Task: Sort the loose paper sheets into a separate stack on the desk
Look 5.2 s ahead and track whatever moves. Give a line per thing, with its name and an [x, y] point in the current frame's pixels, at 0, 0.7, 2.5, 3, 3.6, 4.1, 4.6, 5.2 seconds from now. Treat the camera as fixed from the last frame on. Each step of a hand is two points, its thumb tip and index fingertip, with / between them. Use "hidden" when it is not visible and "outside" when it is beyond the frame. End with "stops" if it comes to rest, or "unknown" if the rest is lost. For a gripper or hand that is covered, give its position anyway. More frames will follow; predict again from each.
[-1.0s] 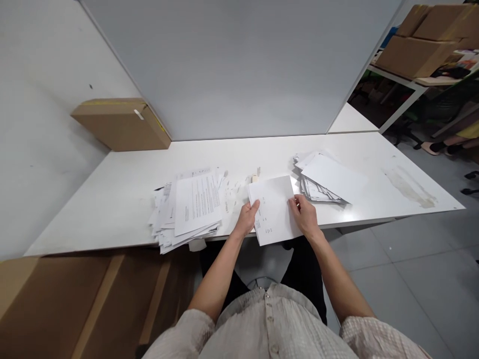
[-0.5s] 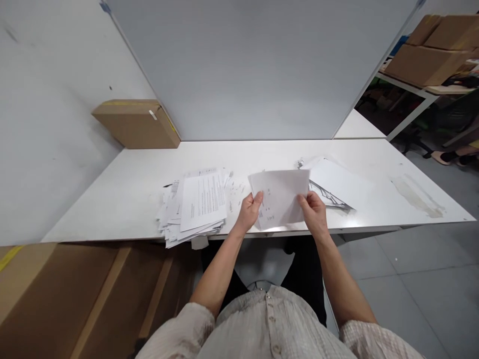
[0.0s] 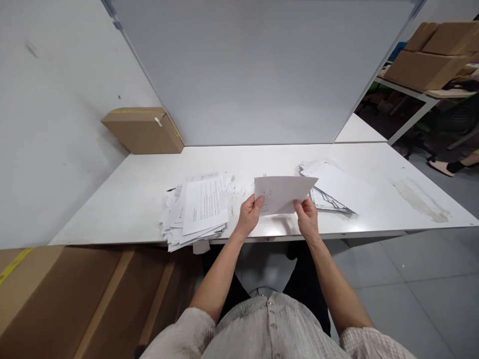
white paper with sparse print: [283, 194] [277, 226] [297, 224] [245, 213] [199, 204] stops
white paper with faint lines: [342, 186] [342, 186] [342, 186] [342, 186] [342, 186] [336, 183] [308, 204] [281, 217]
left hand: [262, 200]/[267, 195] [262, 216]/[265, 222] [253, 204]/[263, 195] [258, 208]/[264, 195] [252, 204]/[261, 192] [250, 203]/[259, 190] [269, 206]/[271, 196] [268, 211]/[272, 209]
right hand: [296, 202]/[294, 202] [289, 220]/[287, 219] [303, 215]/[301, 211] unknown

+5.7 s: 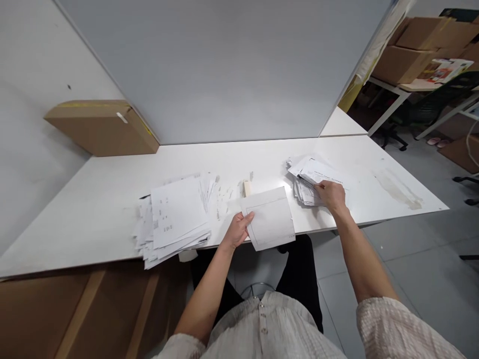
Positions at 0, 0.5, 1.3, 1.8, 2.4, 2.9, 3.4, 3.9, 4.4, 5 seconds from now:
paper with dense printed text: [320, 175] [327, 178] [268, 219] [274, 202] [270, 211] [266, 221] [269, 220] [267, 219] [271, 244] [275, 231]
left hand: [254, 213]/[259, 209] [254, 212]/[259, 209] [252, 212]/[259, 209] [247, 203]/[252, 191] [244, 201]/[249, 196] [238, 198]/[242, 204] [244, 205]/[245, 195] [241, 204]/[242, 196] [252, 213]/[253, 211] [245, 210]/[243, 197]
right hand: [318, 186]/[317, 189] [352, 184]/[346, 185] [283, 208]/[287, 200] [292, 200]/[293, 198] [287, 205]/[289, 205] [283, 216]/[282, 213] [287, 223]/[289, 227] [287, 224]/[290, 230] [287, 237]/[285, 225] [284, 225]/[284, 215]

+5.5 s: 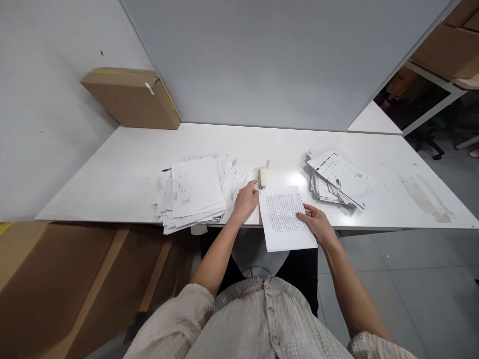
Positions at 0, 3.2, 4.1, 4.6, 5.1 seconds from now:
paper with dense printed text: [287, 218] [200, 187] stops
papers with handwriting and ink marks: [338, 176] [338, 176] [344, 174] [351, 179] [353, 178]

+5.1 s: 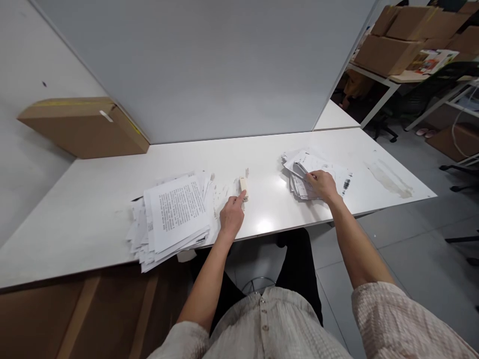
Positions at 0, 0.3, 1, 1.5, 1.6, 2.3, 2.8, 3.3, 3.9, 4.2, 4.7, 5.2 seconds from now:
papers with handwriting and ink marks: [325, 175] [323, 173] [323, 173] [322, 173] [322, 173] [307, 172] [271, 192] [268, 198] [261, 199] [266, 206] [267, 205] [276, 208]
left hand: [236, 207]/[243, 191] [236, 207]/[244, 191] [237, 205]/[244, 191] [238, 205]/[244, 191] [238, 205]/[244, 191] [249, 201]/[244, 185] [244, 195]/[242, 187] [243, 199]/[243, 196] [238, 194]/[238, 195] [243, 199]/[242, 201] [245, 200]/[244, 202] [248, 204]/[249, 206]
right hand: [308, 175]/[308, 181] [312, 173]/[311, 181] [309, 180]/[310, 180] [310, 177]/[309, 179] [310, 177]/[309, 180] [335, 173]/[336, 174] [298, 189]/[297, 179] [291, 189]/[288, 188] [280, 199]/[283, 201] [284, 208]/[287, 209] [284, 211]/[286, 211] [293, 211]/[295, 212]

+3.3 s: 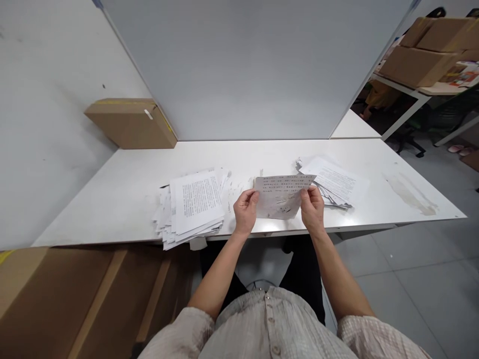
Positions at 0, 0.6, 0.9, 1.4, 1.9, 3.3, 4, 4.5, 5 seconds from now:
papers with handwriting and ink marks: [281, 196] [274, 197] [278, 204] [279, 203] [287, 207] [280, 219] [294, 214] [196, 200] [197, 198]
left hand: [258, 194]/[258, 192] [254, 189]/[253, 190] [258, 195]/[256, 197] [259, 196]/[258, 198] [262, 200]/[262, 203] [249, 199]/[259, 191] [249, 201]/[259, 192] [257, 205]/[259, 191] [250, 198]/[253, 192]
right hand: [304, 190]/[301, 190] [292, 199]/[295, 201] [295, 208]/[297, 210] [295, 211]/[297, 211] [304, 211]/[305, 214] [290, 215]/[289, 217] [306, 209]/[304, 206] [213, 192]/[218, 192] [238, 193]/[237, 185]

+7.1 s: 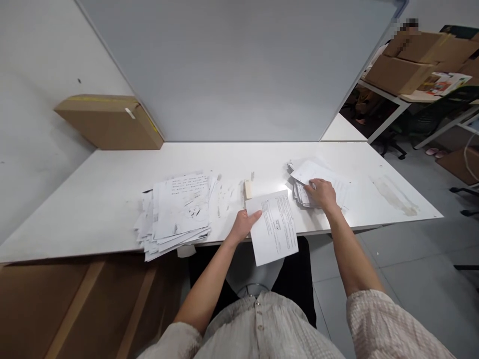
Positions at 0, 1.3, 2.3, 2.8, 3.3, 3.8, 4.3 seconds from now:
blank white paper sheet: [318, 177] [273, 221] [272, 215] [264, 211] [268, 208] [273, 211] [281, 221]
left hand: [262, 212]/[263, 210] [254, 206]/[262, 210] [248, 207]/[255, 203] [245, 210]/[248, 207] [241, 209]/[243, 206] [245, 208]/[246, 213] [249, 214]/[248, 199]
right hand: [307, 185]/[308, 181] [291, 201]/[290, 203] [288, 216]/[288, 218] [287, 205]/[286, 204] [293, 209]/[291, 211] [306, 211]/[308, 194] [297, 216]/[296, 217]

